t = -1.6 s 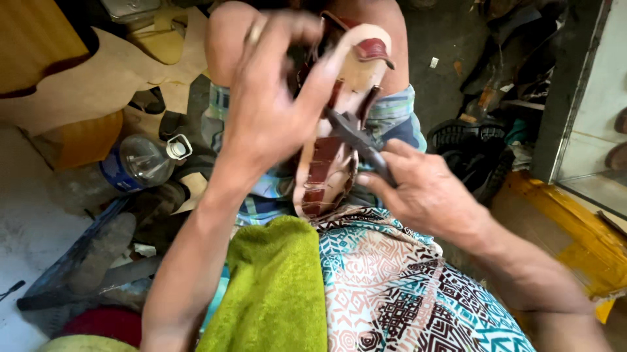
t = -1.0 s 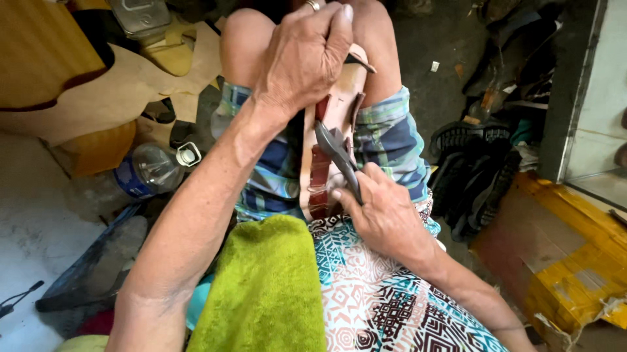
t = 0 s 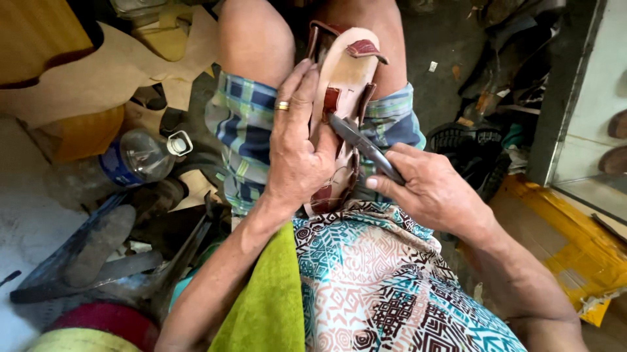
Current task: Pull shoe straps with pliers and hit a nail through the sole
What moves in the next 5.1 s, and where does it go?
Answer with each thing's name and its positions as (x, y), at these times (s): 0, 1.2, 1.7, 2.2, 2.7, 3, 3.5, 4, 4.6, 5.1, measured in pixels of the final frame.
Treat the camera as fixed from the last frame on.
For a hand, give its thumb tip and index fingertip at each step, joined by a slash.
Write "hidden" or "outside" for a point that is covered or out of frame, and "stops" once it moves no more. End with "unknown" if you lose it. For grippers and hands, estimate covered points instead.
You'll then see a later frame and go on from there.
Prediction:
red-brown leather sandal on a shoe last: (338, 115) (315, 118) (310, 114) (314, 116) (319, 117) (324, 110) (325, 118) (322, 119) (319, 119) (317, 118)
metal lasting pliers: (364, 147) (327, 146) (322, 149) (347, 164) (336, 145) (342, 142) (348, 131) (348, 150) (347, 133) (340, 137)
left hand: (316, 123)/(313, 68) (285, 105)/(284, 90) (298, 99)/(270, 91) (290, 115)/(272, 118) (292, 114)/(270, 129) (304, 113)/(286, 123) (300, 116)/(285, 124) (288, 120)/(281, 124) (294, 130)/(274, 124) (292, 134)/(281, 129)
right hand: (369, 181)/(396, 185) (354, 165)/(362, 163) (352, 168)/(358, 170) (357, 197)/(373, 186) (339, 180)/(367, 200) (343, 175)/(363, 201) (358, 164)/(369, 191) (359, 182)/(383, 183) (358, 159)/(375, 152) (361, 170)/(379, 166)

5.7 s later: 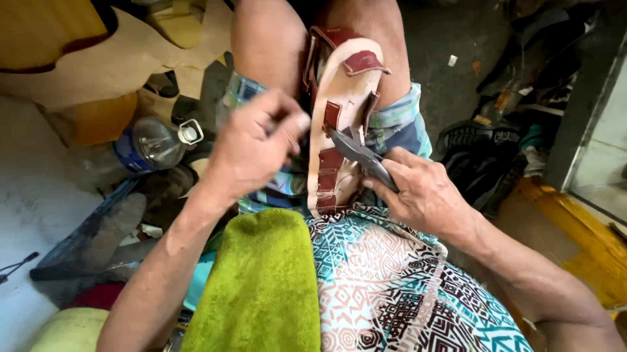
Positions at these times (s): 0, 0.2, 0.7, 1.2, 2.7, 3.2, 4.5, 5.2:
red-brown leather sandal on a shoe last: (341, 119) (341, 121) (350, 123) (366, 119) (368, 143) (371, 134) (362, 146) (368, 147)
metal lasting pliers: (364, 157) (366, 160) (371, 168) (417, 172) (428, 169) (412, 168) (392, 184) (417, 188)
left hand: (307, 124)/(306, 126) (328, 114)/(313, 115) (356, 113)/(325, 104) (374, 159)/(341, 96) (364, 169)/(367, 77) (370, 151)/(359, 90) (350, 161)/(351, 113) (375, 195)/(391, 177)
right hand: (368, 186)/(385, 185) (370, 185)/(385, 185) (367, 198)/(382, 202) (413, 210)/(424, 214) (432, 201)/(446, 204) (412, 204)/(435, 207) (390, 205)/(395, 190) (407, 209)/(422, 214)

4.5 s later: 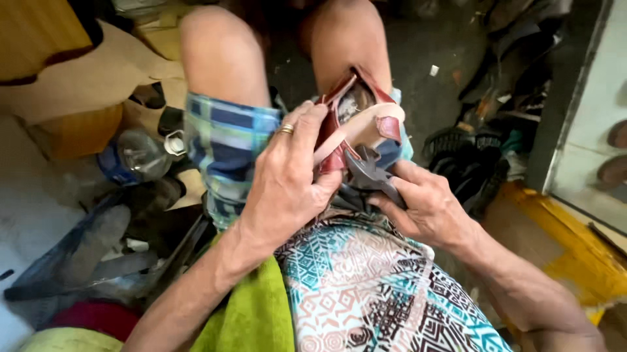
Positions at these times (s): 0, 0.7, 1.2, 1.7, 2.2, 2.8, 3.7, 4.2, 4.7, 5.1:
red-brown leather sandal on a shoe last: (343, 137) (349, 138) (348, 134) (346, 131) (341, 122) (350, 136) (360, 135) (357, 134) (365, 139) (370, 135)
metal lasting pliers: (375, 177) (401, 181) (404, 186) (382, 180) (375, 168) (384, 184) (417, 169) stops
left hand: (332, 153)/(330, 103) (357, 187)/(373, 168) (352, 174)/(347, 172) (330, 158)/(343, 133) (316, 145)/(326, 106) (338, 163)/(341, 123) (378, 140)/(356, 76) (374, 148)/(353, 76) (380, 169)/(368, 88) (390, 153)/(366, 74)
right hand: (374, 198)/(379, 182) (391, 201)/(407, 206) (400, 217)/(387, 211) (380, 206)/(383, 197) (372, 186)/(383, 180) (379, 211)/(399, 212) (417, 198)/(413, 178) (415, 191)/(430, 186) (428, 170)/(440, 174) (421, 169)/(433, 174)

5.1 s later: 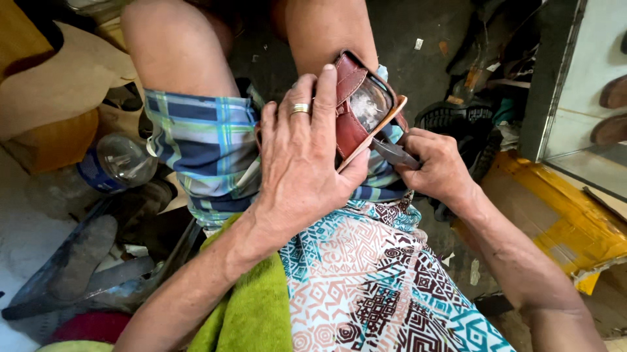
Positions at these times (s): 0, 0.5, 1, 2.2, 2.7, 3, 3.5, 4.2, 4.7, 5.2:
red-brown leather sandal on a shoe last: (341, 132) (344, 137) (342, 148) (293, 140) (371, 142) (363, 125) (350, 116) (352, 115) (363, 115) (319, 122)
metal lasting pliers: (400, 156) (407, 171) (411, 175) (396, 180) (433, 179) (421, 163) (398, 151) (396, 150) (390, 152) (411, 176)
left hand: (364, 148)/(327, 68) (363, 188)/(304, 93) (350, 206)/(281, 111) (418, 162)/(393, 102) (446, 107)/(419, 76) (396, 94)/(366, 64) (377, 87)/(364, 32) (378, 95)/(338, 38) (402, 86)/outside (437, 130)/(397, 38)
right hand: (404, 159)/(416, 163) (409, 168)/(421, 173) (411, 172)/(415, 173) (395, 183)/(409, 183) (436, 187)/(461, 196) (424, 173)/(456, 184) (398, 158)/(425, 164) (398, 159)/(421, 163) (393, 162)/(416, 166) (397, 174)/(407, 176)

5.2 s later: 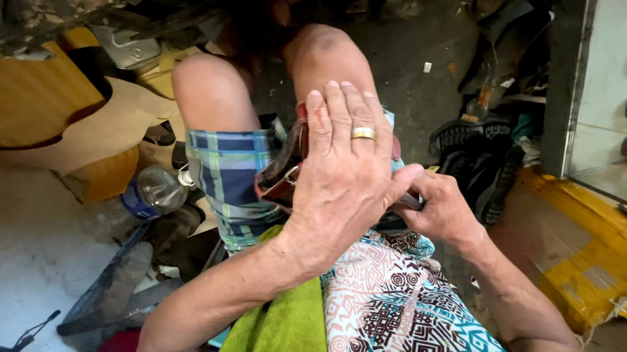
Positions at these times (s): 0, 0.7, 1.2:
red-brown leather sandal on a shoe last: (309, 161) (335, 155) (328, 149)
metal lasting pliers: (409, 200) (398, 190) (401, 188)
left hand: (416, 163)/(367, 90) (379, 159)/(365, 97) (347, 127)/(357, 88)
right hand: (395, 199)/(405, 201) (394, 196)/(415, 199) (399, 217)/(400, 214)

